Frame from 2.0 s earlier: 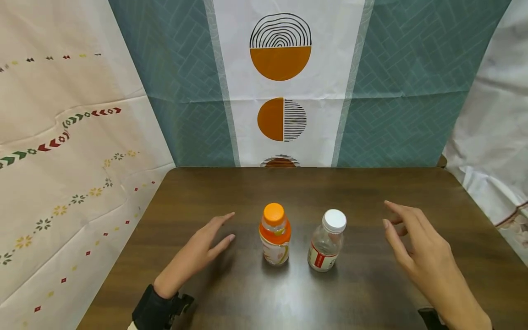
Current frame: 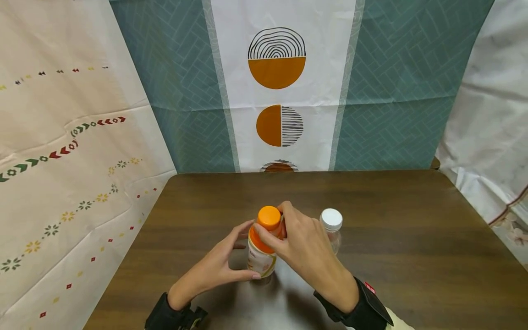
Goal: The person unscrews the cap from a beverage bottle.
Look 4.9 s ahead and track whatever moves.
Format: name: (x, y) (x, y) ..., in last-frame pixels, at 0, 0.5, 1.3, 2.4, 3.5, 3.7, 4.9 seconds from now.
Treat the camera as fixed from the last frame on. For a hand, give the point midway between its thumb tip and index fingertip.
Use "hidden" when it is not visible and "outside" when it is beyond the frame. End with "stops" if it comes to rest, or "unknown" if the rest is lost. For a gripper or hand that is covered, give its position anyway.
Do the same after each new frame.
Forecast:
orange-labeled plastic bottle: (264, 248) (262, 257) (264, 262) (270, 282) (268, 282) (267, 273) (268, 274)
orange bottle cap: (269, 217) (266, 227) (282, 236) (290, 257) (289, 259) (287, 249) (288, 247)
left hand: (253, 247) (265, 257) (263, 267) (272, 291) (269, 290) (265, 281) (267, 281)
right hand: (265, 225) (262, 237) (280, 239) (285, 263) (280, 261) (278, 252) (281, 254)

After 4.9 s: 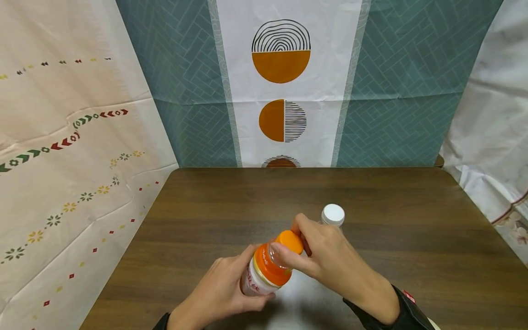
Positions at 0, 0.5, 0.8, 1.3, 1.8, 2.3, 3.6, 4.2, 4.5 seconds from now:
orange-labeled plastic bottle: (269, 269) (274, 291) (275, 288) (272, 272) (270, 273) (270, 274) (270, 271) (271, 274) (266, 272)
orange bottle cap: (290, 242) (296, 262) (298, 260) (294, 256) (297, 251) (295, 253) (299, 248) (306, 250) (354, 238)
left hand: (268, 275) (274, 300) (277, 298) (272, 281) (268, 281) (272, 283) (271, 279) (272, 284) (268, 281)
right hand: (283, 249) (286, 270) (289, 270) (301, 251) (291, 255) (285, 261) (288, 254) (295, 256) (342, 243)

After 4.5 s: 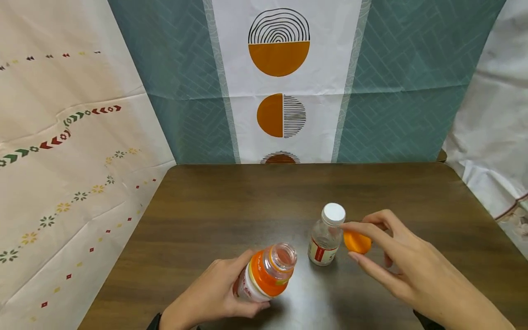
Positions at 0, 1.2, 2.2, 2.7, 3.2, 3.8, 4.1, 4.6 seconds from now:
orange-labeled plastic bottle: (265, 275) (260, 266) (274, 272) (286, 282) (308, 297) (378, 296) (392, 290) (402, 239)
orange bottle cap: (357, 241) (387, 249) stops
left hand: (267, 285) (263, 272) (274, 281) (287, 289) (287, 291) (280, 286) stops
right hand: (344, 246) (379, 252) (321, 267) (279, 277) (300, 284) (376, 281) (395, 278) (407, 231)

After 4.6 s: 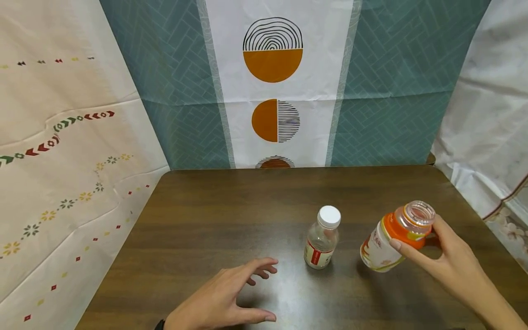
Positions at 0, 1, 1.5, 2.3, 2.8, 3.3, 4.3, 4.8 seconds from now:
orange-labeled plastic bottle: (397, 237) (384, 204) stops
clear bottle with red and cream label: (321, 243) (321, 243) (321, 243) (321, 243) (321, 243) (321, 243) (319, 245) (299, 255)
white bottle cap: (329, 216) (329, 216) (329, 216) (329, 216) (329, 216) (329, 216) (328, 216) (312, 228)
left hand: (274, 288) (272, 286) (272, 282) (271, 277) (270, 279) (268, 279) (269, 273) (272, 272)
right hand: (401, 231) (389, 196) (386, 197) (425, 224) (407, 239) (356, 229) (324, 226) (306, 238)

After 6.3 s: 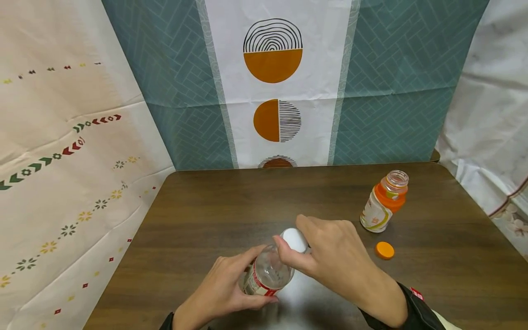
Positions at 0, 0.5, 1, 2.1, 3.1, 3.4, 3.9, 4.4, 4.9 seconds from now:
clear bottle with red and cream label: (271, 271) (270, 290) (272, 294) (269, 267) (272, 275) stops
white bottle cap: (294, 240) (293, 262) (297, 267) (293, 236) (294, 241) (294, 244) (295, 238) stops
left hand: (272, 276) (275, 294) (274, 299) (271, 272) (273, 283) stops
right hand: (294, 245) (288, 263) (291, 268) (290, 238) (285, 249) (286, 248) (292, 239) stops

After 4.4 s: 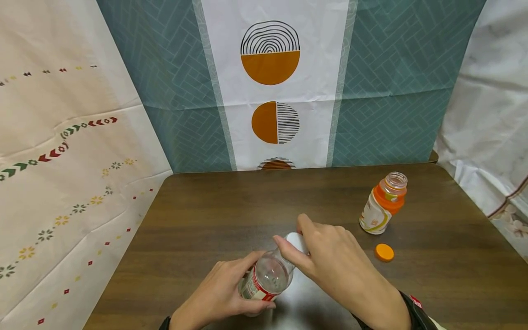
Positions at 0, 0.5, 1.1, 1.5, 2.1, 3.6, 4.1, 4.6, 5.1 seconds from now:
white bottle cap: (295, 243) (295, 243) (297, 246) (313, 242) (386, 234) (433, 256) stops
right hand: (291, 243) (289, 244) (284, 248) (301, 244) (376, 237) (426, 253) (425, 251) (431, 240) (410, 228)

